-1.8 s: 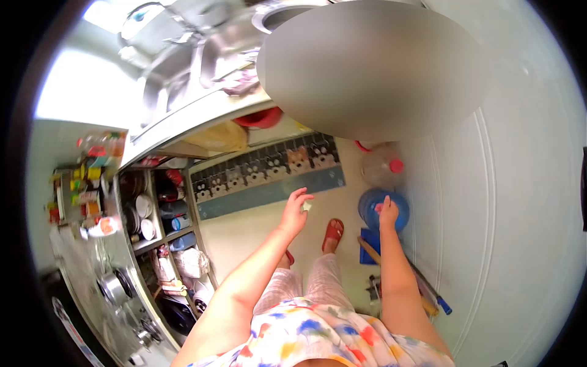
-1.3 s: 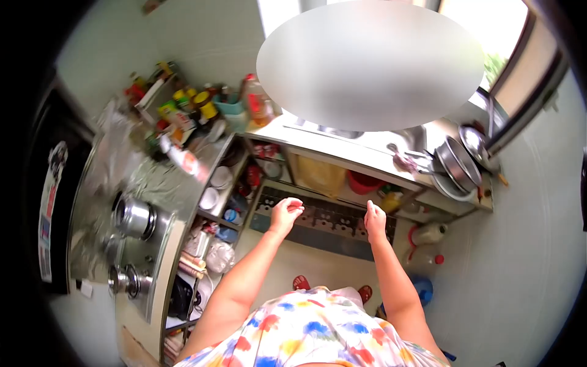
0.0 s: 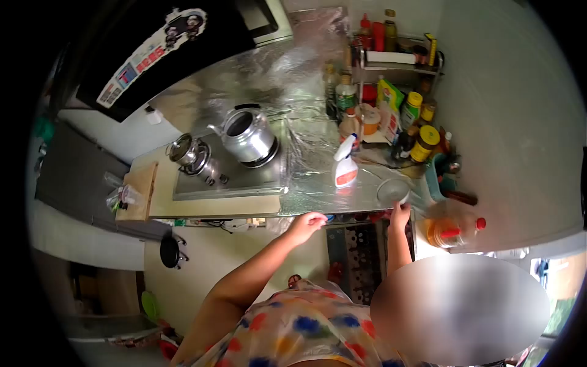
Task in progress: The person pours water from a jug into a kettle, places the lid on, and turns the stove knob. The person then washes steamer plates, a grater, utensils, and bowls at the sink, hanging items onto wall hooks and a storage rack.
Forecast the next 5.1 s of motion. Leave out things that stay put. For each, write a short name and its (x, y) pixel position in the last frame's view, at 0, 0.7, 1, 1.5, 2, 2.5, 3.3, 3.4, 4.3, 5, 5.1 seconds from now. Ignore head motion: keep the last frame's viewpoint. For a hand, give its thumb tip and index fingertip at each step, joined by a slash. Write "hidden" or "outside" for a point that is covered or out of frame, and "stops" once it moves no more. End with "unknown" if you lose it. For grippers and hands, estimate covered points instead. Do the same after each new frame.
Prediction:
round metal kettle lid: (393, 192) (296, 181) (255, 168) (230, 136) (231, 121) stops
left hand: (323, 221)/(325, 219) (299, 193)/(298, 189) (250, 180)/(251, 177) (217, 172)/(219, 166) (209, 170)/(211, 166) (212, 164)/(215, 162) (214, 166)/(217, 164) (214, 168)/(217, 165) (191, 190)/(193, 190) (185, 191)/(187, 190) (184, 190)/(186, 189)
right hand: (396, 199)/(397, 202) (300, 202)/(306, 195) (267, 167)/(270, 165) (230, 135)/(231, 128) (229, 120)/(227, 115) (242, 106)/(245, 98) (231, 121)/(230, 113) (230, 124)/(228, 114) (224, 179)/(231, 185) (220, 185)/(224, 182) (222, 186)/(226, 182)

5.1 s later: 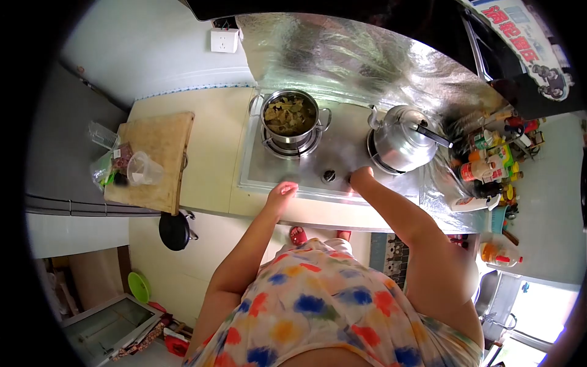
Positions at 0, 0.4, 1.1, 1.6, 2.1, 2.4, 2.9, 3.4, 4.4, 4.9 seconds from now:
right hand: (355, 190)/(354, 183) (355, 188)/(355, 183) (350, 185)/(356, 182) (353, 183)/(356, 180) (352, 183)/(356, 181) (353, 183)/(356, 182) (354, 181)/(356, 180) (353, 182)/(357, 179) (348, 180)/(363, 171) (348, 181)/(363, 171)

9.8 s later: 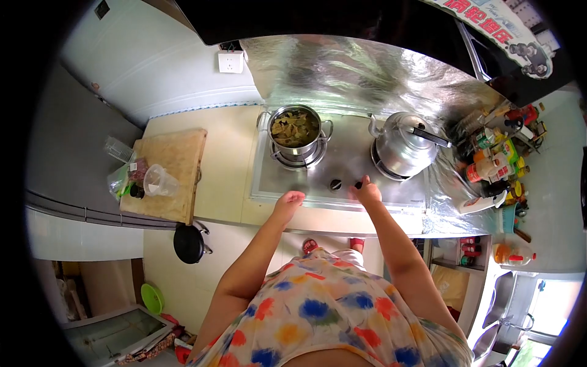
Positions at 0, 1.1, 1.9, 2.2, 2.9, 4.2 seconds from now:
right hand: (352, 188)/(364, 181) (356, 187)/(366, 179) (355, 188)/(366, 180) (355, 188)/(365, 180) (365, 194)/(372, 192) (469, 338)/(466, 338)

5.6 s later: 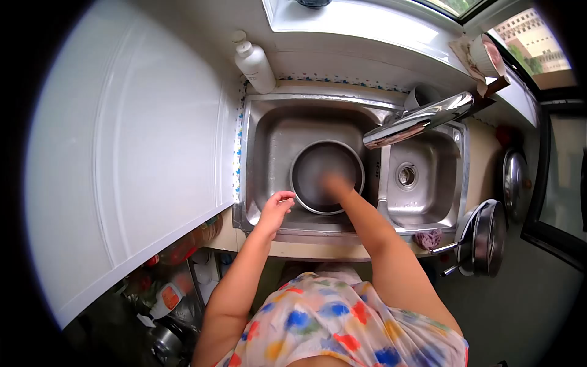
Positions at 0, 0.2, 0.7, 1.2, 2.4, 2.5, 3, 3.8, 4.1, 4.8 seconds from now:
deep perforated steel steamer basket: (490, 239) (490, 239) (490, 239) (490, 239) (490, 239) (490, 239) (490, 239) (500, 230) (500, 204) (479, 162)
left hand: (292, 200)/(295, 196) (300, 191)/(302, 186) (318, 175)/(330, 174) (315, 174)/(317, 196) (366, 199)/(377, 183) (366, 200)/(376, 176) (415, 257)/(426, 230) (497, 255)/(489, 235) (491, 225)/(482, 209) (475, 185)/(465, 174)
right hand: (328, 178)/(325, 175) (335, 178)/(330, 174) (329, 209)/(322, 197) (357, 252)/(352, 248) (418, 199)/(417, 187) (408, 226)/(406, 205) (469, 288)/(482, 281) (497, 286)/(504, 283) (503, 270)/(514, 265) (490, 267)/(498, 261)

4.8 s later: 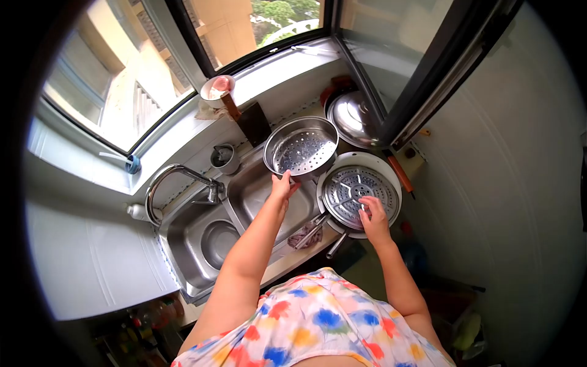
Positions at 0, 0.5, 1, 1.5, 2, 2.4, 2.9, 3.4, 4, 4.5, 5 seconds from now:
steamer plate with ring-patterned holes: (358, 195) (358, 195) (358, 195) (358, 195) (358, 195) (358, 195) (359, 196) (360, 187) (366, 171) (271, 223) (188, 266)
steamer plate with hexagon pattern: hidden hidden hidden hidden hidden hidden hidden (363, 195) (376, 190) (282, 195) (237, 268)
left hand: (289, 171)/(281, 170) (285, 169)/(280, 172) (280, 168)/(279, 169) (284, 174)/(282, 147) (292, 170)/(299, 155) (297, 172)/(307, 158) (300, 175)/(311, 162) (306, 194)/(309, 170) (322, 205)/(311, 181) (233, 232)/(253, 212) (199, 309)/(200, 299)
right hand: (361, 212)/(362, 201) (359, 229)/(357, 210) (358, 229)/(356, 211) (361, 229)/(358, 212) (360, 229)/(358, 211) (360, 229)/(358, 210) (361, 228)/(357, 209) (382, 205)/(375, 199) (406, 188)/(403, 181) (346, 177)/(336, 172) (271, 251)/(269, 253)

